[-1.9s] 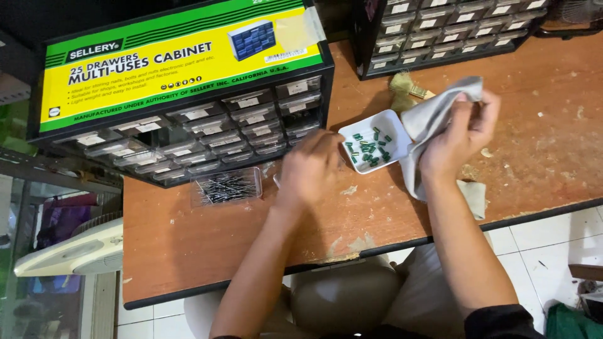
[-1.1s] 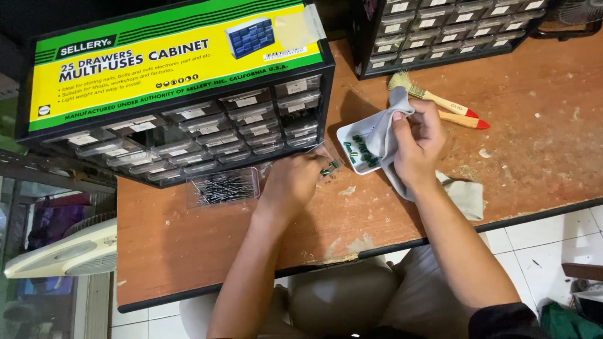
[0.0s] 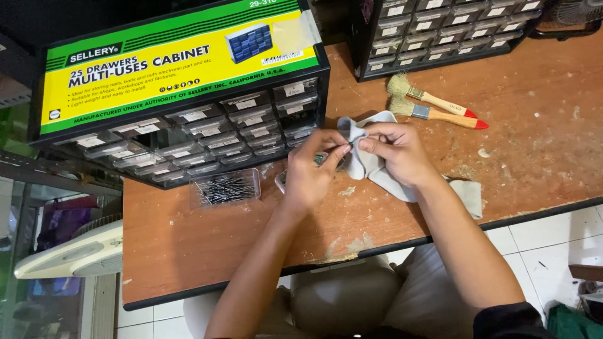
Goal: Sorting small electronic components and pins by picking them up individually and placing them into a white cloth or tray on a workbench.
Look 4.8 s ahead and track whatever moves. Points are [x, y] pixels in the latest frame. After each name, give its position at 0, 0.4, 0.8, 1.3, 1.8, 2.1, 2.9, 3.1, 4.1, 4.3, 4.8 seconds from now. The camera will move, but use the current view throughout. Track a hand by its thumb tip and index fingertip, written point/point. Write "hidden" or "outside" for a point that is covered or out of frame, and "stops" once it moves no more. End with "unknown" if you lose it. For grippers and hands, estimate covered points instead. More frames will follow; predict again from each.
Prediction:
small green capacitor: [351, 144] [352, 144] [355, 148] [355, 149] [356, 151] [358, 156] [346, 144] stops
left hand: [348, 147]/[342, 140] [346, 151]/[331, 145] [350, 153]/[335, 148] [352, 157]/[338, 159] [350, 159]/[331, 158] [352, 161]/[333, 157] [342, 147]/[331, 152] stops
right hand: [357, 142]/[354, 135] [368, 138]/[363, 127] [363, 145]/[359, 139] [363, 144]/[356, 141] [367, 148]/[358, 141] [367, 151]/[361, 145] [349, 148]/[350, 134] [354, 148]/[354, 137] [355, 152]/[355, 139] [354, 154]/[354, 141] [353, 149]/[352, 137]

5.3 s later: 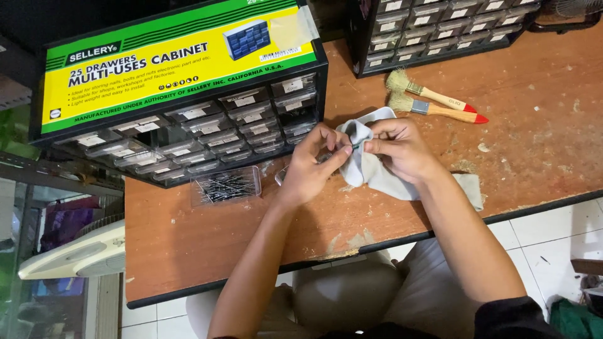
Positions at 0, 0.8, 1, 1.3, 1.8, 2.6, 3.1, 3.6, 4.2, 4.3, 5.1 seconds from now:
light grey cloth: [371, 167] [366, 165] [365, 166] [364, 169] [367, 166] [369, 170] [387, 135] [416, 125] [380, 147] [375, 151] [374, 154]
small green capacitor: [355, 147] [347, 144] [345, 143] [344, 142] [348, 138] [349, 139] hidden hidden hidden hidden hidden
left hand: [348, 153]/[330, 152] [345, 146]/[329, 141] [343, 148]/[326, 142] [343, 150]/[328, 146] [345, 142]/[335, 149] [342, 140]/[340, 133] [351, 140]/[349, 138] [361, 152]/[367, 137] [325, 184]/[322, 179] [328, 183]/[323, 180] [326, 148]/[330, 146]
right hand: [360, 146]/[361, 139] [351, 149]/[352, 140] [350, 149]/[352, 138] [351, 149]/[349, 138] [353, 144]/[353, 137] [352, 144]/[356, 135] [392, 112]/[400, 106] [444, 103]/[450, 104] [379, 119]/[386, 116] [372, 121]/[379, 119] [368, 121]/[374, 119]

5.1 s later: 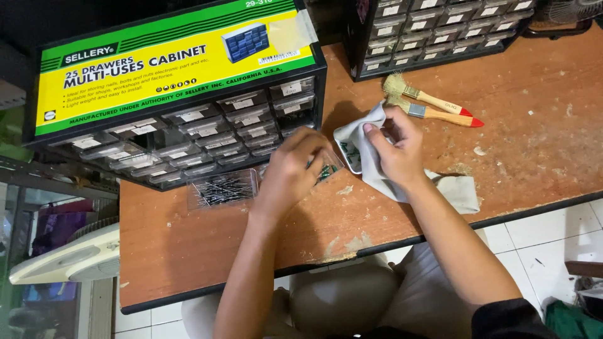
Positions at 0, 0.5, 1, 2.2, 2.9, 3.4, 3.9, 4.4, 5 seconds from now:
light grey cloth: [371, 157] [368, 170] [369, 171] [371, 175] [370, 175] [373, 178] [379, 177] stops
small green capacitor: hidden [339, 141] [339, 143] [342, 144] [344, 147] [350, 157] [345, 142] [347, 140] [349, 129]
left hand: [323, 150]/[327, 149] [337, 146]/[334, 142] [339, 148]/[335, 139] [340, 147]/[334, 138] [341, 148]/[334, 139] [345, 160]/[337, 147] [342, 145]/[333, 140] [346, 146]/[340, 139] [343, 135]/[342, 139]
right hand: [365, 124]/[371, 122] [345, 142]/[346, 133] [342, 141]/[344, 133] [345, 147]/[346, 143] [346, 151]/[349, 146] [354, 160]/[352, 151] [347, 147]/[343, 136] [346, 148]/[350, 140] [350, 133]/[349, 123]

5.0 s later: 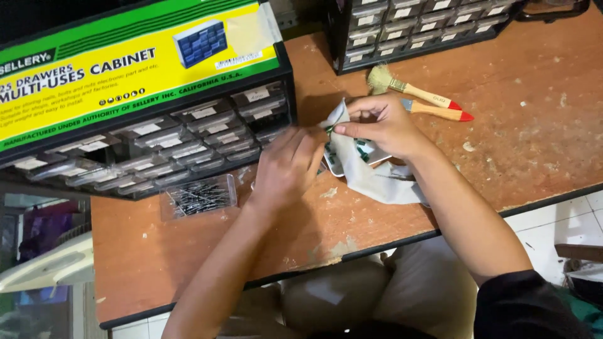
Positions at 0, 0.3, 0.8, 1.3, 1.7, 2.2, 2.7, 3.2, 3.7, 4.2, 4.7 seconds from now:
light grey cloth: [362, 175] [355, 178] [357, 178] [357, 178] [354, 176] [354, 176] [395, 114] [370, 132] [354, 158] stops
small green capacitor: [330, 129] [323, 141] [322, 139] [321, 139] [326, 138] [325, 135] hidden hidden hidden hidden hidden
left hand: [322, 138]/[321, 142] [318, 145]/[318, 147] [318, 142]/[310, 137] [321, 143]/[311, 135] [323, 143]/[322, 136] [321, 140]/[320, 132] [322, 147]/[322, 138] [293, 175]/[297, 176] [300, 180]/[302, 181] [298, 180]/[299, 185] [296, 183]/[300, 181]
right hand: [331, 133]/[329, 123] [326, 149]/[325, 139] [326, 144]/[325, 137] [321, 148]/[322, 142] [324, 142]/[330, 134] [328, 139]/[328, 130] [410, 87]/[414, 78] [368, 103]/[369, 90] [334, 126]/[337, 122] [336, 126]/[339, 122] [332, 127]/[333, 119]

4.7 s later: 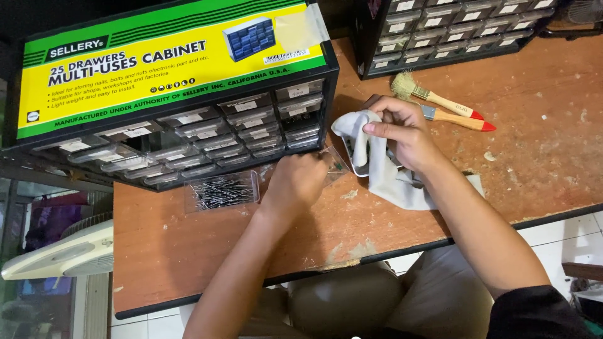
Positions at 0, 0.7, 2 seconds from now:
left hand: [315, 184]/[318, 182] [319, 178]/[330, 157] [341, 150]/[335, 135]

